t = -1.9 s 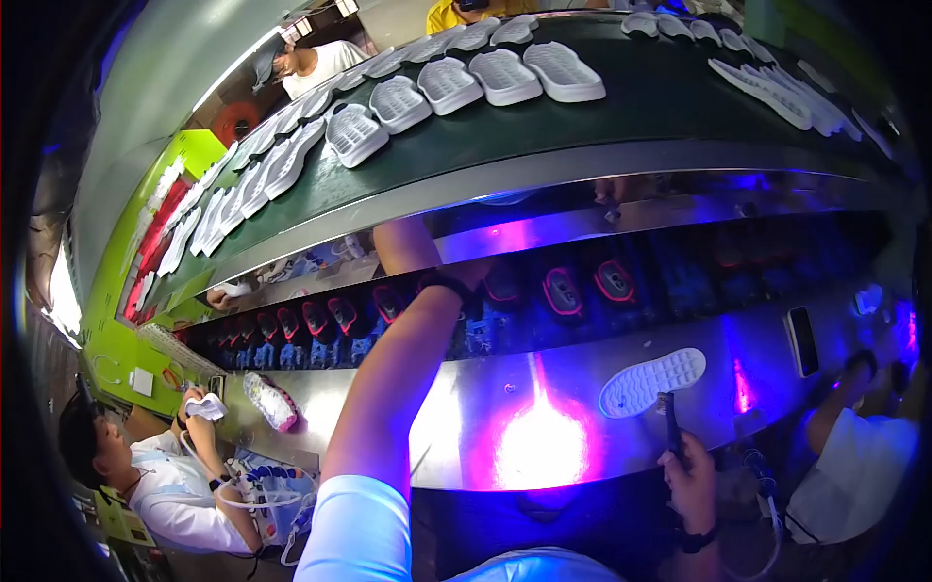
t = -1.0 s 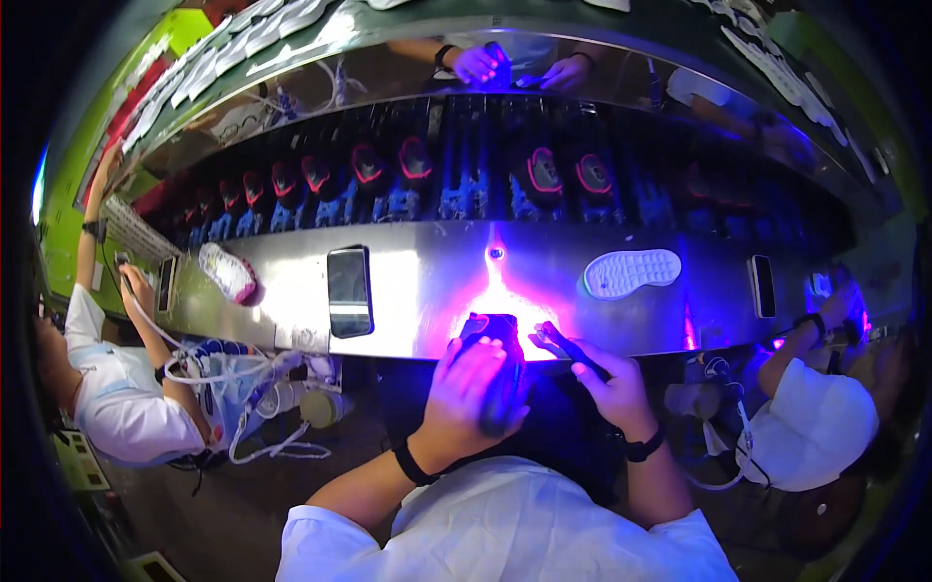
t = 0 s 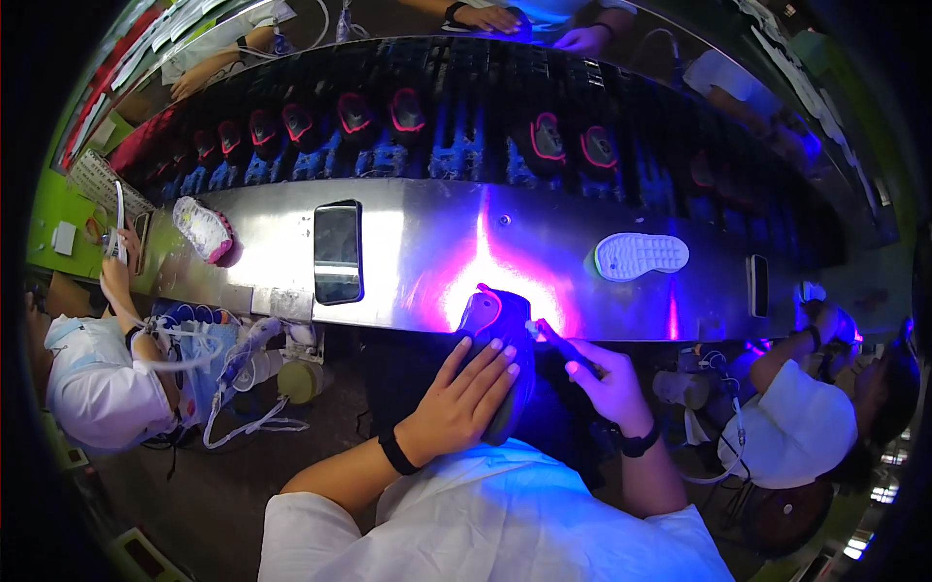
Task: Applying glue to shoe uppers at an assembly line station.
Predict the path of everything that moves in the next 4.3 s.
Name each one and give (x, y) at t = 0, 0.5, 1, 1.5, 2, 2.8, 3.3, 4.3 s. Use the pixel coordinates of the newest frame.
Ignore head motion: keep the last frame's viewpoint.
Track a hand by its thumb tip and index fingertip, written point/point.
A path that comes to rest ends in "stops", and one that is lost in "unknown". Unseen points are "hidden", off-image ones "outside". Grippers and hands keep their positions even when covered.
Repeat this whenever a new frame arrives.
black-handled glue brush: (564, 348) (593, 390) (625, 392) (644, 324) (621, 313) (624, 343) (628, 352) (630, 372)
black shoe upper with pink trim: (498, 349) (517, 350) (568, 334) (580, 288) (543, 294) (558, 357) (562, 341) (541, 361)
left hand: (498, 402)/(512, 368) (547, 399)/(555, 346) (598, 358)/(596, 304) (601, 313)/(590, 242) (525, 335)/(533, 257) (574, 393)/(574, 348) (591, 359)/(582, 318) (525, 332)/(541, 359)
right hand: (569, 367)/(566, 339) (596, 414)/(591, 381) (620, 421)/(621, 389) (648, 351)/(653, 317) (625, 341)/(625, 306) (630, 374)/(627, 342) (635, 371)/(631, 339) (642, 397)/(644, 362)

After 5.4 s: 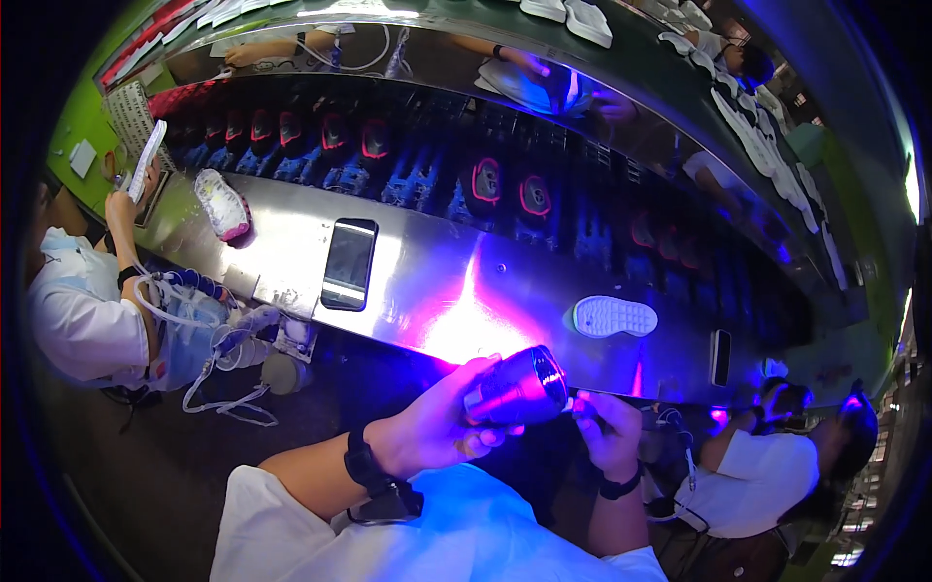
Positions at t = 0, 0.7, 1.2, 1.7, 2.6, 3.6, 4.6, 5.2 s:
black-handled glue brush: (585, 407) (622, 345) (633, 324) (649, 337) (567, 348) (548, 362) (603, 394) (608, 326)
black shoe upper with pink trim: (515, 388) (429, 145) (355, 122) stops
black shoe upper with pink trim: (534, 196) (534, 196) (534, 196) (534, 196) (493, 355) (488, 358) (556, 341) (555, 300)
left hand: (483, 355)/(528, 385) (456, 128)/(425, 118) (502, 147)/(483, 144) (540, 127)/(525, 115) (520, 397)/(520, 339) (496, 403)/(511, 362) (582, 356)/(581, 308) (550, 324)/(556, 252)
right hand: (573, 416)/(578, 387) (614, 377)/(618, 355) (629, 353)/(630, 334) (643, 360)/(644, 346) (578, 365)/(581, 347) (553, 378)/(553, 361) (600, 415)/(604, 397) (603, 348)/(612, 325)

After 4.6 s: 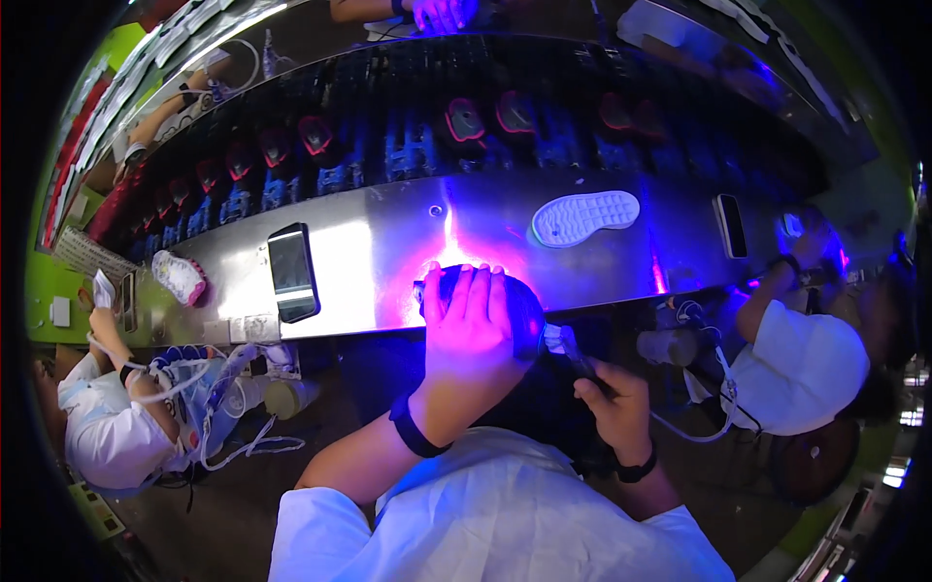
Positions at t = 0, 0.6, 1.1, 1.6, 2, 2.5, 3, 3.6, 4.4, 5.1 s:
black-handled glue brush: (574, 356) (553, 275) (532, 291) (536, 311) (553, 298) (566, 365) (561, 356) (543, 338) (554, 302) (598, 241)
black shoe upper with pink trim: (498, 310) (483, 262) (465, 317) (473, 342) (488, 333) (461, 322) (466, 336) (463, 341) (369, 178) (289, 149)
left hand: (524, 324)/(499, 270) (476, 297)/(450, 213) (465, 383)/(454, 290) (477, 386)/(484, 330) (491, 345)/(498, 314) (464, 336)/(461, 308) (435, 321)/(462, 334) (424, 336)/(474, 359) (347, 154)/(338, 160) (412, 104)/(395, 105)
right hand: (573, 384)/(576, 359) (553, 305)/(557, 274) (540, 319)/(538, 286) (552, 347)/(549, 320) (558, 329)/(560, 302) (579, 391)/(575, 366) (579, 381)/(573, 348) (558, 358)/(550, 325) (562, 345)/(563, 310) (602, 284)/(603, 257)

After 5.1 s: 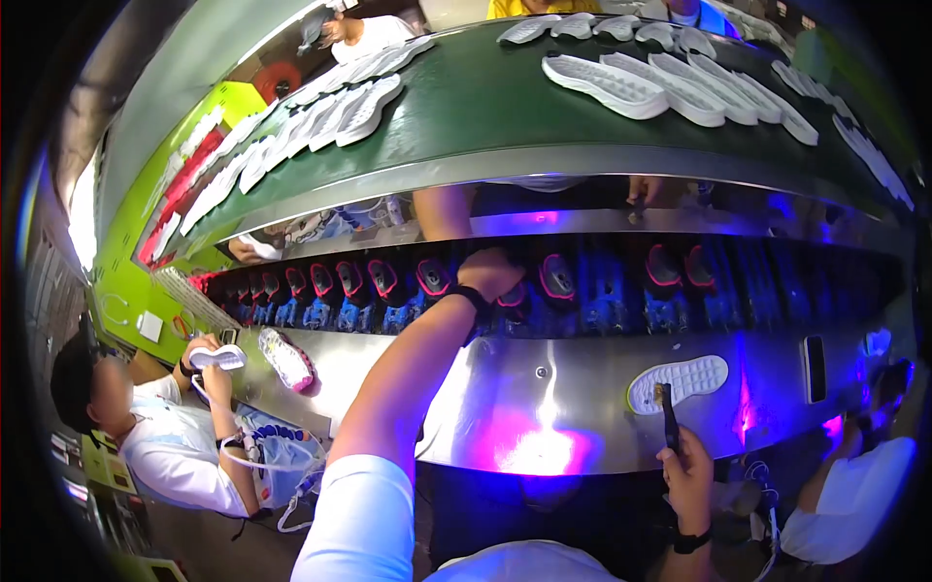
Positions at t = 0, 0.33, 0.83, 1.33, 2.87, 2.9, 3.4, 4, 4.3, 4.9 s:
black-handled glue brush: (668, 415) (680, 423) (689, 438) (580, 464) (555, 510) (556, 507) (586, 524) (625, 493) (625, 468) (602, 461)
black shoe upper with pink trim: (558, 278) (558, 278) (529, 295) (490, 476) (491, 477) (490, 476) (512, 487) (565, 455) (567, 438) (538, 473)
left hand: (523, 266)/(508, 261) (508, 245)/(490, 234) (547, 260)/(549, 263) (513, 507)/(491, 457) (492, 520)/(503, 490) (495, 520)/(505, 488) (537, 516)/(532, 478) (580, 478)/(572, 426) (575, 462)/(563, 402) (530, 518)/(538, 451)
right hand: (664, 454)/(670, 429) (676, 461)/(682, 436) (683, 462)/(693, 436) (584, 482)/(591, 463) (559, 527)/(562, 506) (560, 526)/(563, 506) (586, 541)/(584, 521) (623, 517)/(633, 492) (626, 489)/(632, 463) (607, 486)/(610, 459)

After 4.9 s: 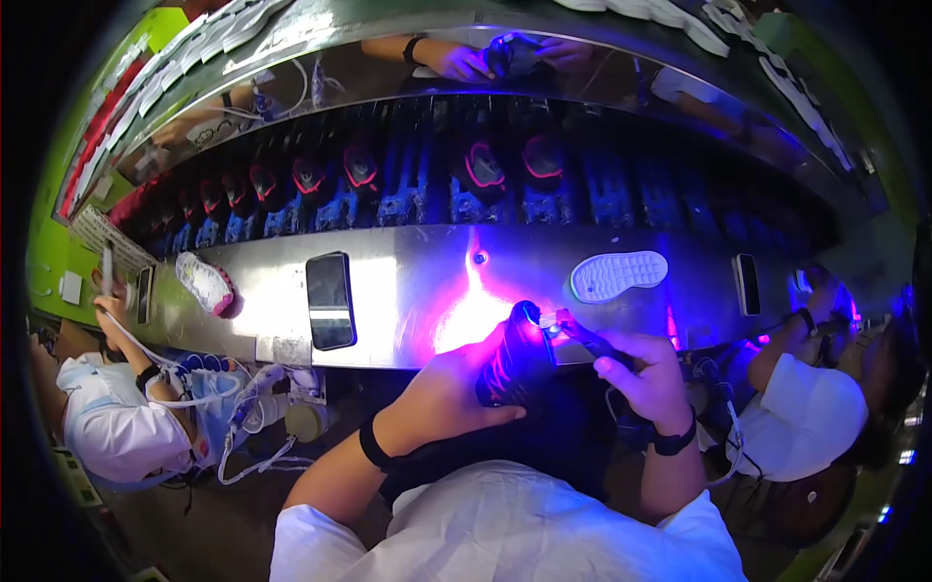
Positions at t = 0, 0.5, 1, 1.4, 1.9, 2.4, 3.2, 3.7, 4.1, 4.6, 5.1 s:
black-handled glue brush: (587, 338) (594, 361) (603, 372) (609, 394) (602, 408) (598, 369) (578, 357) (625, 346) (641, 313) (641, 316) (665, 338)
black shoe upper with pink trim: (306, 175) (306, 175) (306, 175) (306, 175) (306, 175) (306, 175) (506, 383) (379, 196) (370, 164) (332, 164) (332, 164)
black shoe upper with pink trim: (517, 358) (538, 391) (550, 367) (530, 364) (505, 400) (521, 379) hidden hidden hidden hidden hidden
black shoe upper with pink trim: (542, 157) (542, 157) (542, 157) (542, 157) (542, 157) (542, 157) (542, 157) (542, 157) (542, 157) (542, 157) (525, 194)
left hand: (516, 414)/(516, 330) (544, 432)/(547, 377) (557, 379)/(552, 353) (541, 378)/(525, 344) (492, 378)/(510, 393) (490, 358)/(535, 378) (483, 357)/(521, 348) (390, 167)/(361, 162) (416, 118)/(392, 110) (443, 114)/(428, 104) (523, 200)/(498, 183)
right hand: (598, 364)/(594, 335) (608, 391)/(605, 359) (614, 392)/(609, 368) (623, 415)/(618, 390) (616, 434)/(612, 403) (617, 388)/(611, 358) (581, 392)/(585, 361) (621, 386)/(624, 354) (642, 352)/(645, 325) (641, 349)/(645, 322) (660, 367)/(662, 345)

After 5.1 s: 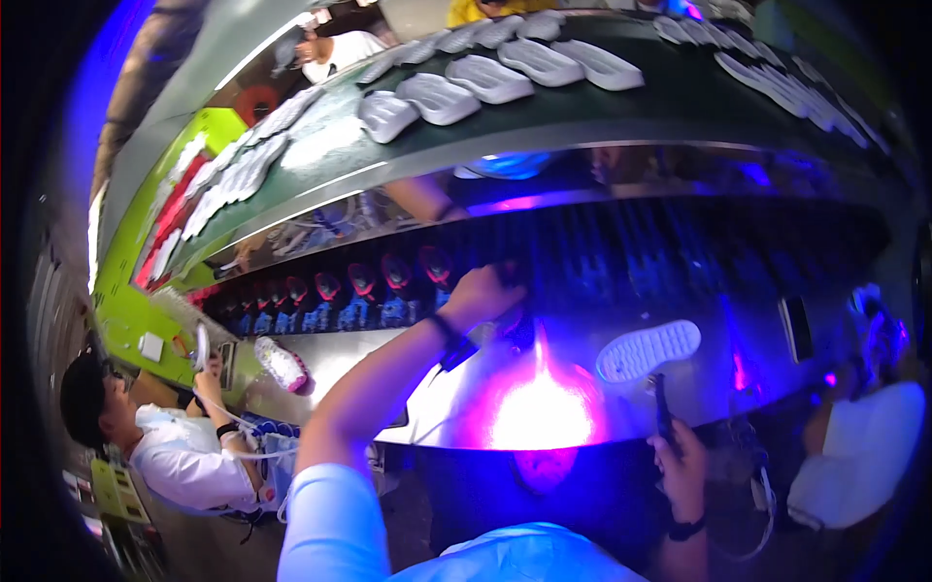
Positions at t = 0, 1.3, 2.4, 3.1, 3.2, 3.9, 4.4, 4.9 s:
black-handled glue brush: (663, 410) (542, 424) (556, 466) (592, 468) (597, 456) (582, 413) (556, 428) (581, 429)
black shoe upper with pink trim: (510, 298) (478, 447) (481, 445) (526, 428) (532, 421) (508, 394) (494, 450) (523, 452)
left hand: (521, 298)/(504, 283) (492, 486)/(488, 457) (505, 487)/(496, 445) (550, 445)/(528, 399) (553, 439)/(530, 391) (495, 424)/(490, 363) (498, 501)/(509, 447) (524, 468)/(536, 436)
right hand: (655, 439)/(660, 417) (546, 436)/(551, 422) (562, 485)/(563, 467) (587, 490)/(590, 472) (593, 478)/(599, 459) (576, 434)/(581, 412) (561, 450)/(562, 427) (588, 453)/(590, 430)

